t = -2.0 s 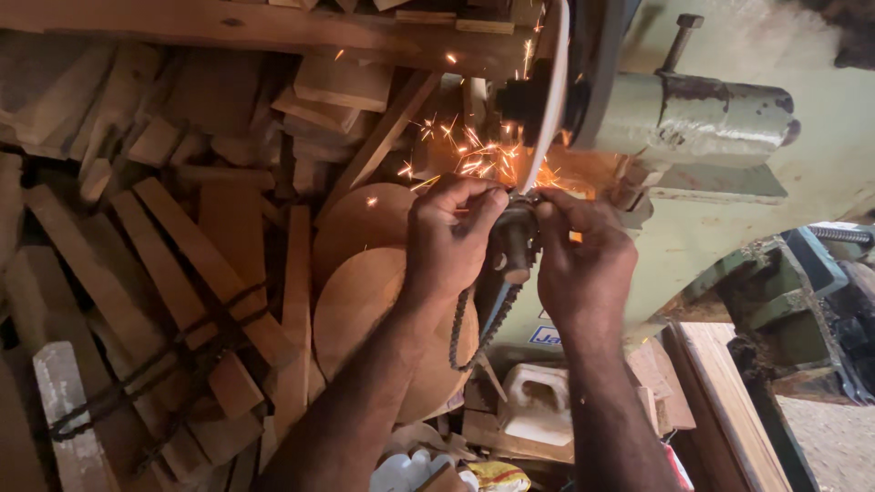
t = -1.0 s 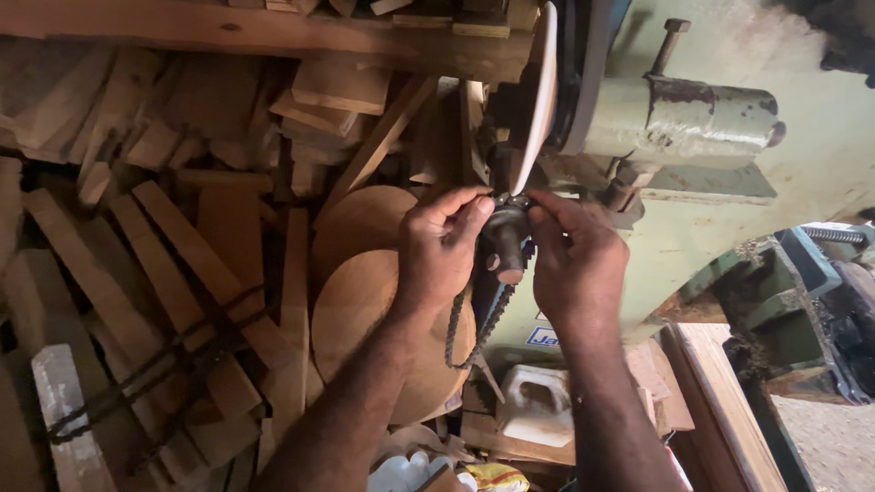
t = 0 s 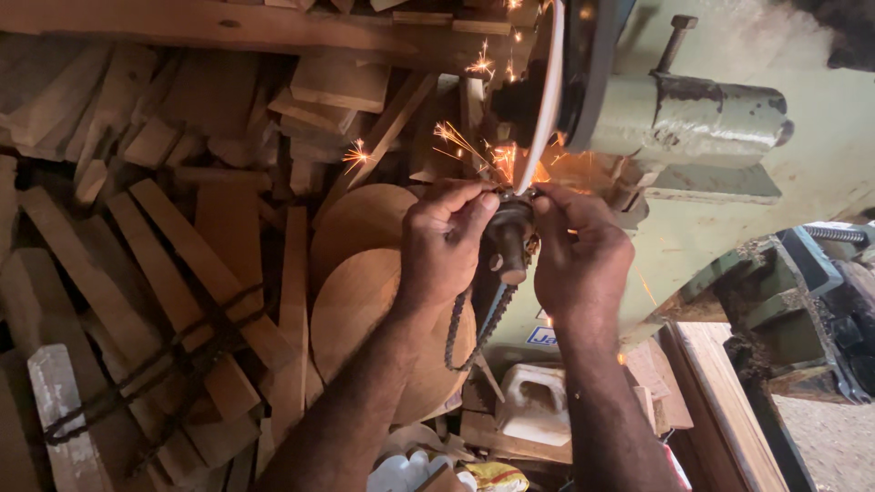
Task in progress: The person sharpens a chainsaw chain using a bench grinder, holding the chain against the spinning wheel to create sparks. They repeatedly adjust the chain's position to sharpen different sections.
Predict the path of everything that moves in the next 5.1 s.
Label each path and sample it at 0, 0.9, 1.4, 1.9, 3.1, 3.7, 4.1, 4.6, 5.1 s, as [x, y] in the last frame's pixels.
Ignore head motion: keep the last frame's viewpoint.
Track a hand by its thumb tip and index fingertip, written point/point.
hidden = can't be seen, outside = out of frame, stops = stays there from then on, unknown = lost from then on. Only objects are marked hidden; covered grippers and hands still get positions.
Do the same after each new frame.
left hand: [493, 199]/[495, 185] [489, 201]/[491, 193] [494, 195]/[496, 187] [495, 197]/[492, 190] [486, 206]/[489, 194] [492, 202]/[494, 191] [491, 198]/[494, 187] [489, 207]/[489, 196] [485, 211]/[486, 202]
right hand: [545, 199]/[546, 184] [543, 210]/[543, 190] [541, 209]/[543, 196] [541, 203]/[543, 193] [537, 215]/[540, 196] [541, 213]/[545, 199] [538, 210]/[544, 196] [541, 220]/[547, 206] [538, 221]/[541, 200]

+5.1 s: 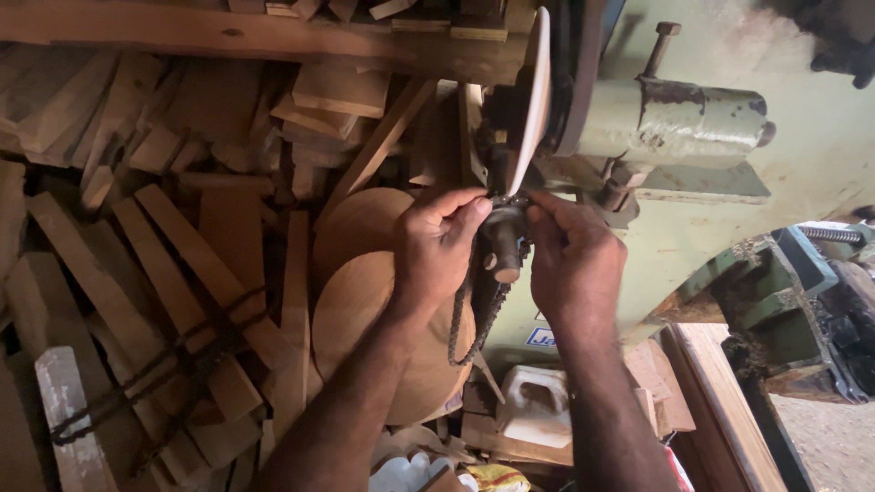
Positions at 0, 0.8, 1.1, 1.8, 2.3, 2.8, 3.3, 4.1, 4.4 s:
dark chainsaw chain loop: [495, 303] [494, 309] [494, 307] [496, 306] [494, 304] [496, 307] [491, 310] [493, 313] [512, 312]
left hand: [484, 203]/[485, 194] [491, 197]/[486, 188] [497, 201]/[492, 194] [477, 206]/[481, 184] [486, 205]/[487, 192] [487, 201]/[489, 190] [487, 199]/[490, 185] [477, 210]/[475, 200] [476, 230]/[476, 218]
right hand: [537, 213]/[540, 193] [534, 210]/[541, 200] [536, 204]/[544, 196] [544, 215]/[556, 185] [542, 210]/[544, 194] [542, 212]/[545, 198] [538, 213]/[544, 199] [535, 222]/[538, 209] [545, 237]/[545, 224]

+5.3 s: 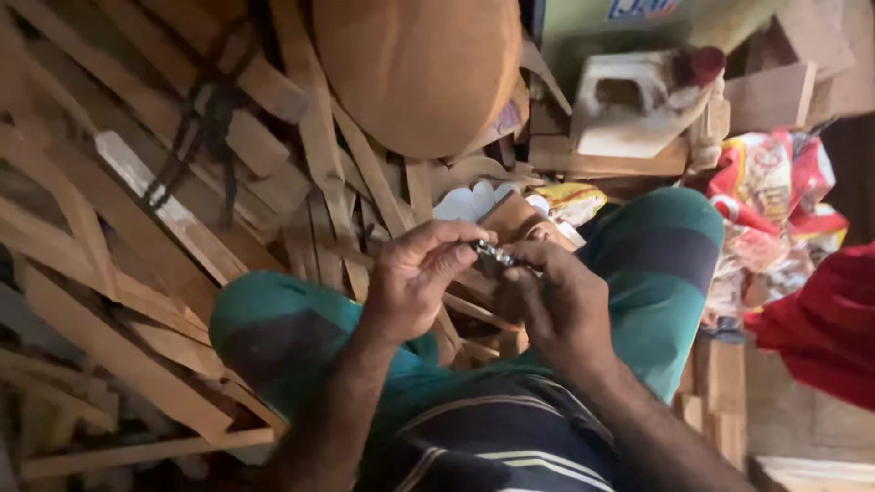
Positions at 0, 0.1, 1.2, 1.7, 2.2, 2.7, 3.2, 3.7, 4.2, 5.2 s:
dark chainsaw chain loop: [492, 254] [492, 263] [502, 274] [502, 274] [506, 275] [499, 291] [497, 293] [494, 292] [502, 293] [656, 471]
left hand: [469, 253]/[481, 239] [471, 257]/[481, 245] [470, 267]/[482, 257] [472, 269]/[484, 257] [474, 275]/[479, 259] [469, 272]/[486, 268] [468, 296]/[481, 269] [466, 296]/[478, 269] [467, 295]/[482, 261] [558, 382]/[552, 411]
right hand: [515, 273]/[512, 257] [515, 280]/[513, 263] [529, 289]/[532, 274] [525, 290]/[532, 275] [534, 286]/[537, 261] [510, 295]/[509, 273] [511, 297]/[517, 275] [509, 295]/[512, 274] [512, 294]/[517, 275] outside

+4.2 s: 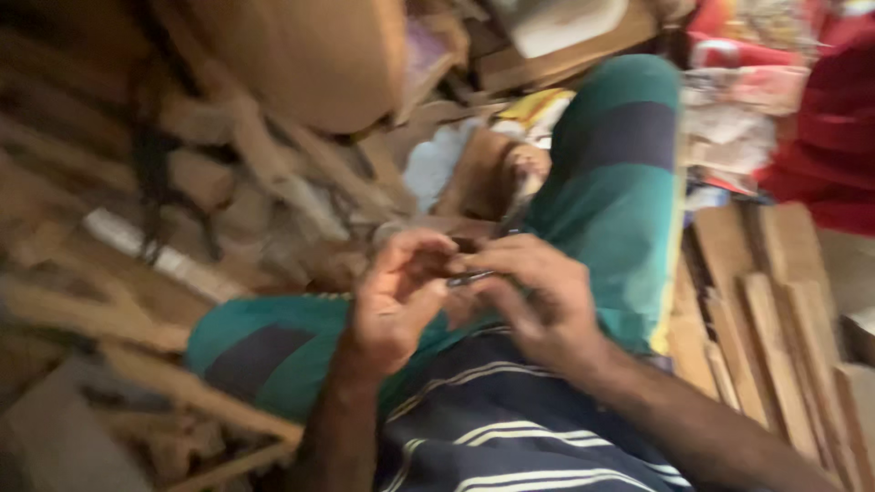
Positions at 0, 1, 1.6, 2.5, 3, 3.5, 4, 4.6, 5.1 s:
dark chainsaw chain loop: [468, 279] [640, 487] outside hidden hidden hidden hidden hidden hidden
dark chainsaw chain loop: [164, 184] [164, 184] [164, 184] [164, 184] [164, 184] [174, 245] outside outside [186, 305]
left hand: [438, 288]/[441, 247] [526, 384]/[541, 405] [606, 391]/[644, 377] [403, 222]/[447, 218] [334, 253]/[338, 225] [220, 233]/[218, 225] [11, 293]/[11, 266] [83, 262]/[140, 203] [89, 43]/outside
right hand: [473, 281]/[467, 261] outside unknown

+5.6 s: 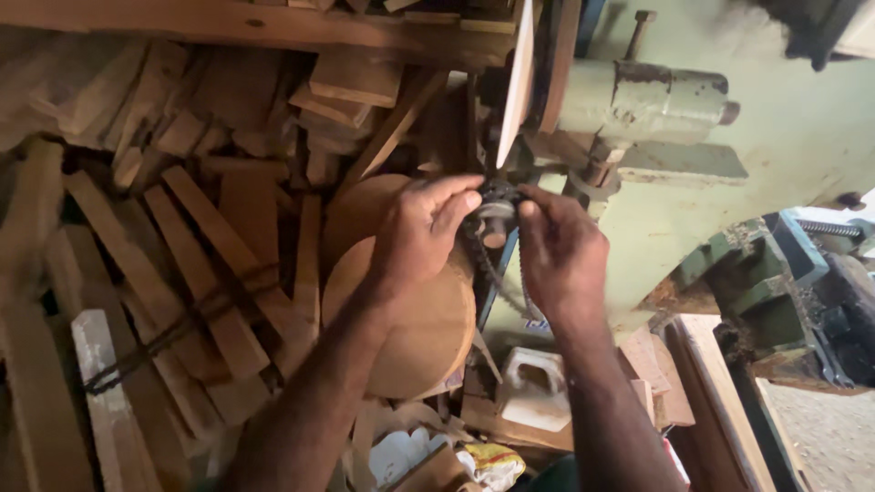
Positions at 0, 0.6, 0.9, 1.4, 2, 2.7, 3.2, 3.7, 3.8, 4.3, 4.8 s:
dark chainsaw chain loop: [495, 277] [454, 297] [502, 268] [377, 294] [481, 251] [508, 234] [489, 264] [486, 259] [494, 260] [484, 261] [493, 260]
left hand: [475, 196]/[476, 182] [490, 185]/[493, 177] [493, 183]/[496, 177] [503, 177]/[502, 169] [500, 182]/[498, 169] [508, 184]/[507, 177] [511, 180]/[512, 177] [511, 180]/[513, 174] [511, 178]/[514, 174] [513, 173]/[513, 170] [512, 170]/[512, 164]
right hand: [529, 204]/[528, 189] [533, 193]/[537, 182] [535, 193]/[538, 179] [550, 194]/[544, 190] [552, 195]/[552, 183] [559, 201]/[556, 192] [557, 196]/[553, 190] [558, 195]/[560, 187] [559, 195]/[560, 190] [558, 191]/[560, 185] [555, 188]/[558, 182]

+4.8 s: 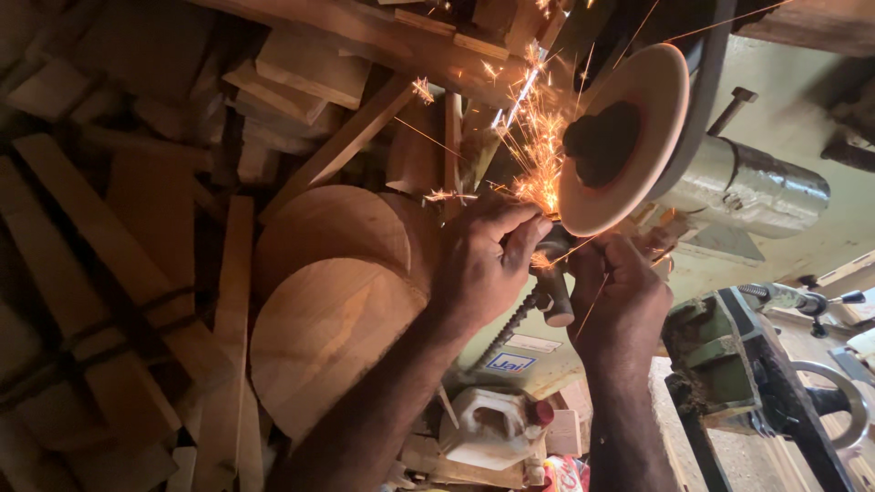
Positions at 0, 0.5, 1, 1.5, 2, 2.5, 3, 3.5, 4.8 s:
dark chainsaw chain loop: [514, 320] [501, 318] [510, 333] [501, 318] [509, 336] [495, 316] [512, 335] [537, 325] [494, 318]
left hand: [545, 220]/[543, 212] [538, 225]/[533, 215] [539, 228]/[535, 217] [530, 229]/[530, 214] [529, 227]/[528, 219] [528, 228]/[526, 224] [532, 229]/[531, 219] [527, 226]/[530, 216] [529, 219]/[529, 214]
right hand: [584, 241]/[585, 233] [580, 248]/[583, 241] [581, 248]/[581, 237] [576, 254]/[576, 250] [570, 251]/[572, 246] [570, 249]/[574, 237] [591, 245]/[590, 235] [594, 243]/[592, 238] [569, 234]/[571, 223]

